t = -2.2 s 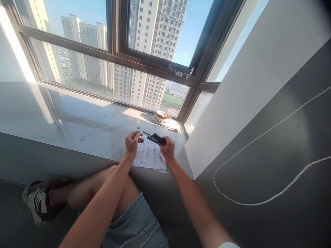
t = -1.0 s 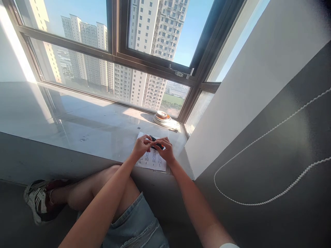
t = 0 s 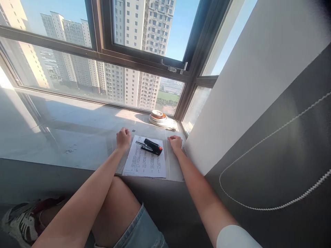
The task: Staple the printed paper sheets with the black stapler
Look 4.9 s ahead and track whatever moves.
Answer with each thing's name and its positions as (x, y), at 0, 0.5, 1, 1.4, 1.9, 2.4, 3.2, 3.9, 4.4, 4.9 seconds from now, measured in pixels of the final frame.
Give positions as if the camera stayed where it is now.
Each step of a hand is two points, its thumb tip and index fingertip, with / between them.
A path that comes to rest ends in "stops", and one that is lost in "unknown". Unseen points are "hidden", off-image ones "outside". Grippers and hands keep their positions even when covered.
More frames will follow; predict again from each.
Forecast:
left hand: (128, 130)/(130, 131) (134, 133)/(137, 132) (126, 138)/(128, 133) (129, 136)/(132, 134) (138, 138)/(140, 136) (134, 141)/(137, 140) (141, 141)/(142, 141) (137, 143)/(137, 140) (148, 147)/(145, 141) (129, 134)/(133, 139)
right hand: (169, 138)/(169, 138) (169, 138)/(170, 139) (169, 139)/(169, 139) (170, 137)/(171, 133) (151, 149)/(150, 142) (152, 149)/(151, 143) (152, 148)/(150, 142) (152, 148)/(151, 142) (151, 148)/(150, 142) (153, 152)/(152, 146)

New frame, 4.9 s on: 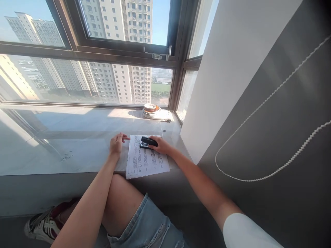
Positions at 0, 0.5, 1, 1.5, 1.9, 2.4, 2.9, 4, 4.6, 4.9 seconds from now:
black stapler: (148, 143) (159, 143) (159, 143) (159, 143) (159, 143) (159, 143) (159, 143) (170, 132) (164, 137) (162, 137)
printed paper sheets: (146, 157) (160, 155) (152, 155) (127, 152) (131, 154) (152, 156) (153, 156) (151, 154) (148, 149) (148, 151)
left hand: (122, 133)/(127, 137) (119, 134)/(125, 137) (107, 136)/(114, 139) (90, 144)/(98, 145) (93, 143)/(100, 144) (133, 138)/(135, 141) (142, 144)/(145, 143) (133, 148)/(138, 141) (131, 147)/(134, 139) (131, 147)/(135, 142)
right hand: (149, 147)/(147, 141) (171, 126)/(170, 130) (154, 136)/(152, 133) (127, 133)/(126, 131) (130, 134)/(129, 129) (152, 136)/(148, 131) (155, 129)/(153, 129) (171, 133)/(172, 129) (167, 137)/(163, 135) (165, 137)/(160, 133)

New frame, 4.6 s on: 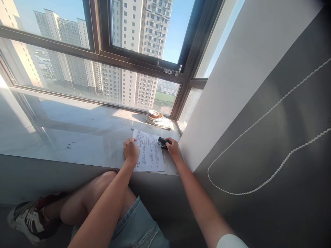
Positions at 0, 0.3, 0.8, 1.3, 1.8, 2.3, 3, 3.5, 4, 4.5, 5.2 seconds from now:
black stapler: (164, 143) (163, 142) (162, 143) (161, 144) (163, 142) (159, 140) (150, 146) (149, 146) (149, 146) (147, 145) (152, 148)
left hand: (132, 147)/(136, 140) (132, 148)/(136, 143) (132, 147)/(136, 143) (132, 148)/(135, 144) (132, 147)/(135, 143) (135, 147)/(138, 142) (137, 145)/(139, 140) (131, 140)/(134, 139) (128, 140)/(134, 137) (131, 139)/(137, 138) (132, 135)/(128, 132)
right hand: (167, 143)/(164, 141) (165, 143)/(161, 139) (166, 144)/(158, 138) (165, 145)/(157, 139) (166, 145)/(164, 135) (159, 143)/(160, 140) (150, 150)/(152, 144) (157, 144)/(152, 143) (151, 150)/(151, 144) (153, 149)/(148, 148) (153, 150)/(154, 145)

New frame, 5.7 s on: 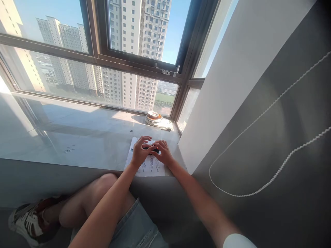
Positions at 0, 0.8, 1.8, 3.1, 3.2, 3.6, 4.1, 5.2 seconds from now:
left hand: (155, 146)/(151, 141) (142, 138)/(143, 142) (131, 135)/(134, 134) (135, 143)/(134, 142) (136, 145)/(135, 143) (139, 150)/(138, 149) stops
right hand: (150, 152)/(151, 146) (162, 141)/(160, 138) (165, 138)/(166, 136) (165, 139)/(165, 138) stops

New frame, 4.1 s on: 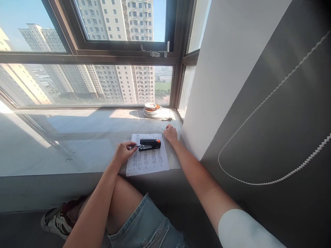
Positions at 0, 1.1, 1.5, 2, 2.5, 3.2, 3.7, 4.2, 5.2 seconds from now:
black stapler: (149, 144) (149, 144) (149, 144) (149, 144) (148, 145) (146, 144) (163, 143) stops
printed paper sheets: (147, 155) (147, 155) (147, 155) (147, 155) (147, 155) (147, 155) (160, 153) (161, 155) (117, 154)
left hand: (138, 147)/(138, 145) (138, 148)/(137, 146) (138, 148)/(137, 146) (136, 148)/(133, 146) (132, 149)/(131, 147) (138, 149)/(135, 143) (127, 147)/(126, 148) (136, 157)/(134, 161) (137, 173)/(135, 177)
right hand: (166, 131)/(166, 129) (165, 131)/(165, 130) (165, 131)/(165, 130) (163, 127)/(163, 129) (146, 147)/(150, 141) (142, 147)/(144, 143) (167, 127)/(164, 134) (157, 135)/(156, 131) (118, 134)/(120, 128)

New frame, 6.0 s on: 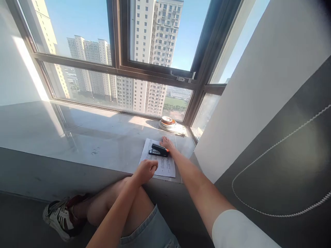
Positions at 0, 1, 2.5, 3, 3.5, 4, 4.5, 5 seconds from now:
black stapler: (159, 150) (161, 150) (163, 151) (163, 151) (162, 151) (162, 150) (158, 146) (157, 142)
left hand: (154, 167)/(154, 173) (152, 142)/(154, 142) (154, 144)/(155, 149) (154, 144)/(155, 148) (154, 144)/(154, 148) (153, 142)/(154, 148) (152, 133)/(148, 142) (147, 131)/(146, 139)

